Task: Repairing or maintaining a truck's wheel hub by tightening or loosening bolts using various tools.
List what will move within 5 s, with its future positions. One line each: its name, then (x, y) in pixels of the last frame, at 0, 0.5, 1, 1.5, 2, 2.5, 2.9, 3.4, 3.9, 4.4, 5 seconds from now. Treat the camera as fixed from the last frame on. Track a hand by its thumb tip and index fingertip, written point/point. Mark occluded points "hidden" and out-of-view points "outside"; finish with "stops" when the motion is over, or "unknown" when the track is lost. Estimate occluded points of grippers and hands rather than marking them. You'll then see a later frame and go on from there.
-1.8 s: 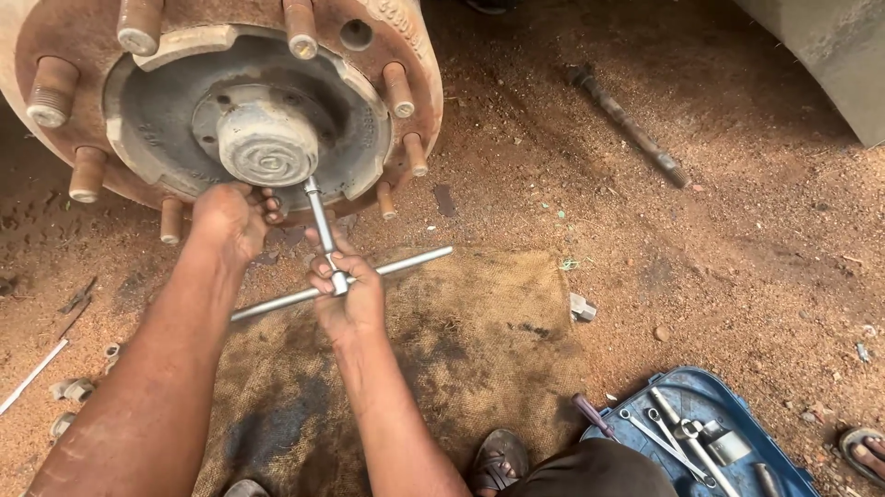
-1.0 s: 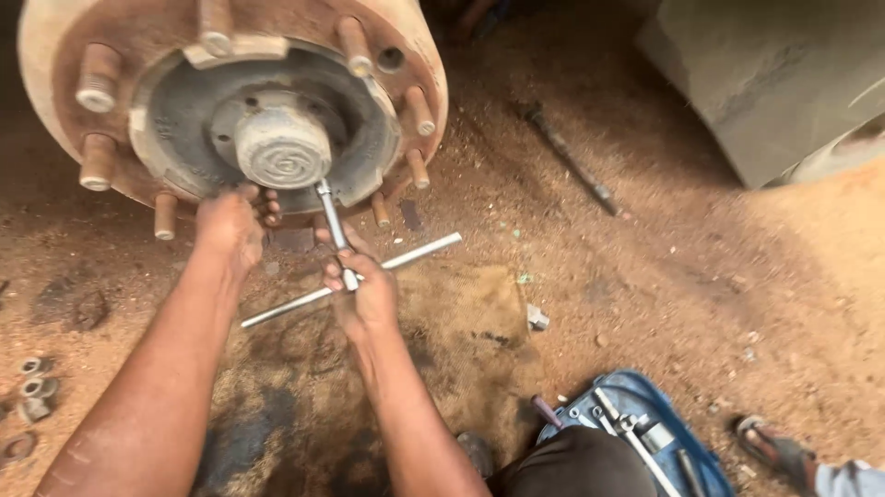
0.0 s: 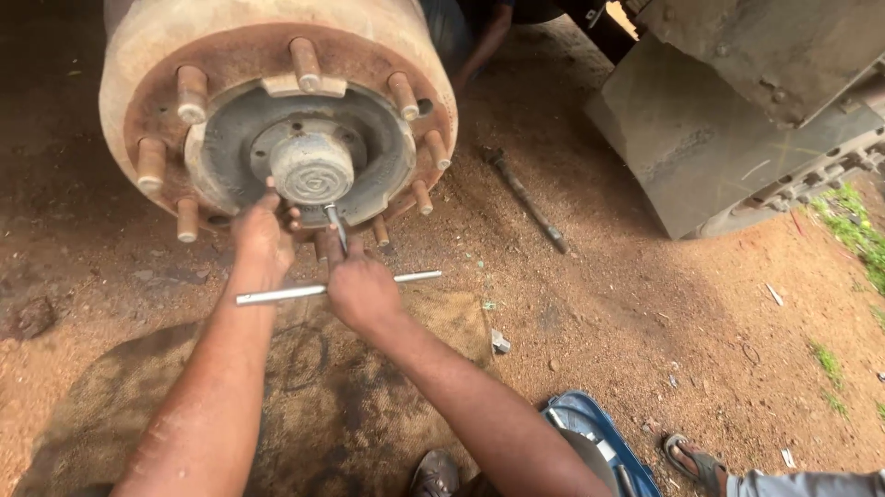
chrome T-handle socket wrench: (350, 269) (345, 277) (343, 278) (341, 279) (340, 278) (341, 281) (330, 276) (332, 285) (340, 287) (351, 248) (328, 239)
left hand: (273, 194)/(281, 194) (277, 203)/(284, 196) (271, 198)/(285, 196) (266, 201)/(277, 197) (264, 202)/(276, 199) (263, 205)/(273, 199) (283, 240)/(292, 242) (419, 374)/(419, 375) (286, 390)/(277, 387) (378, 287)/(369, 281) (323, 235)/(381, 200)
right hand: (345, 277)/(340, 227) (342, 281)/(337, 229) (337, 277)/(333, 235) (337, 277)/(334, 234) (334, 278)/(331, 237) (335, 283)/(331, 240) (321, 275)/(321, 265) (319, 273)/(325, 246) (326, 282)/(332, 252) (313, 298)/(303, 278) (379, 309)/(354, 306)

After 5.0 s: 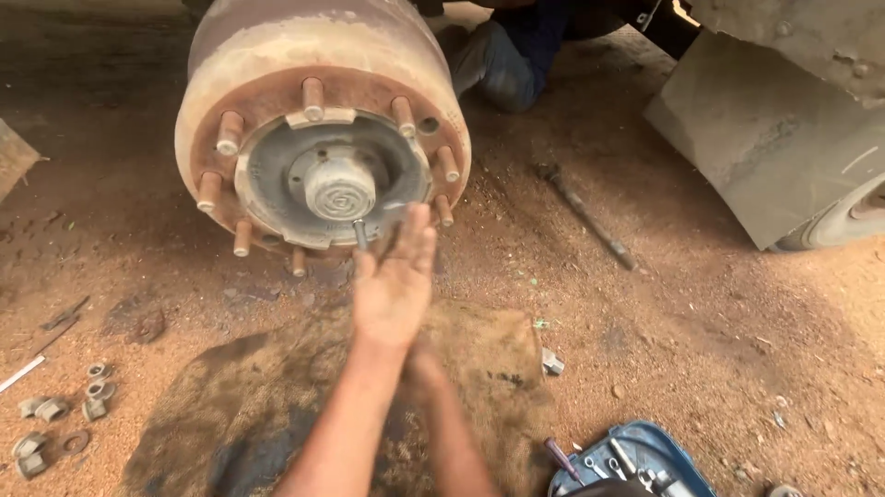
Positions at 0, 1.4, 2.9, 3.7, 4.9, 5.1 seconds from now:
chrome T-handle socket wrench: (364, 251) (332, 271) (321, 297) (320, 421) (304, 482) (304, 482)
left hand: (354, 245)/(404, 212) (286, 244)/(334, 232) (159, 293)/(224, 243) (66, 311)/(130, 312) (229, 341)/(225, 332) (224, 341)/(224, 332)
right hand: (414, 318)/(393, 315) (375, 308)/(364, 338) (335, 305)/(308, 303) (323, 429)/(326, 426) (360, 234)/(349, 231) (359, 234)/(353, 233)

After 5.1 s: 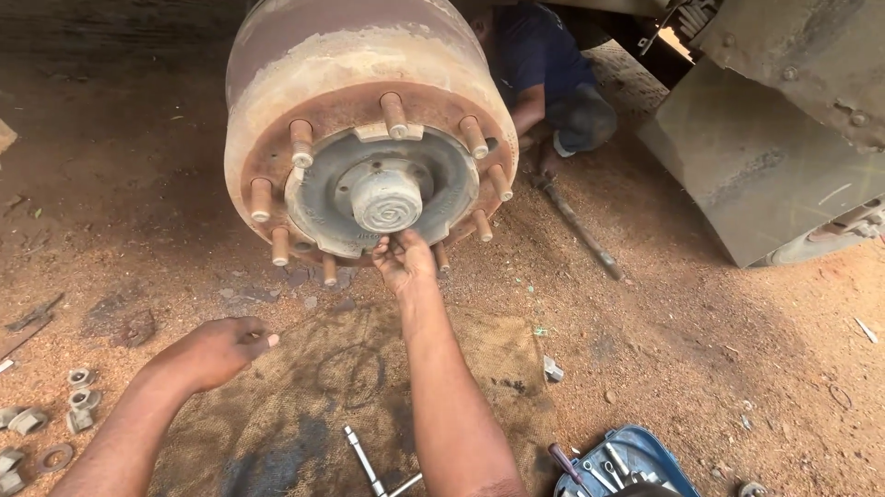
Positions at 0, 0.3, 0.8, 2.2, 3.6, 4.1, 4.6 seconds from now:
left hand: (272, 341)/(262, 329) (273, 342)/(262, 331) (276, 342)/(264, 332) (271, 342)/(262, 336) (272, 339)/(261, 333) (249, 349)/(236, 339) (294, 345)/(277, 332)
right hand: (400, 229)/(391, 226) (395, 231)/(386, 230) (395, 229)/(389, 227) (397, 231)/(387, 228) (395, 224)/(386, 221) (432, 356)/(424, 351) (446, 412)/(454, 411)

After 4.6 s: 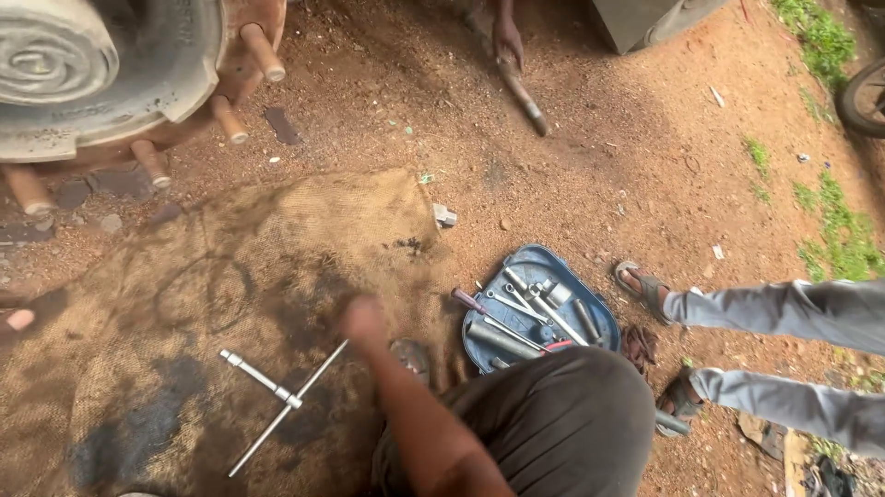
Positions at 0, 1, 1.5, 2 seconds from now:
chrome T-handle socket wrench: (283, 395) (335, 326) (362, 314) (362, 314)
right hand: (334, 318)/(344, 314) (330, 309)/(342, 303) (440, 244)/(445, 244) (421, 232)/(432, 242)

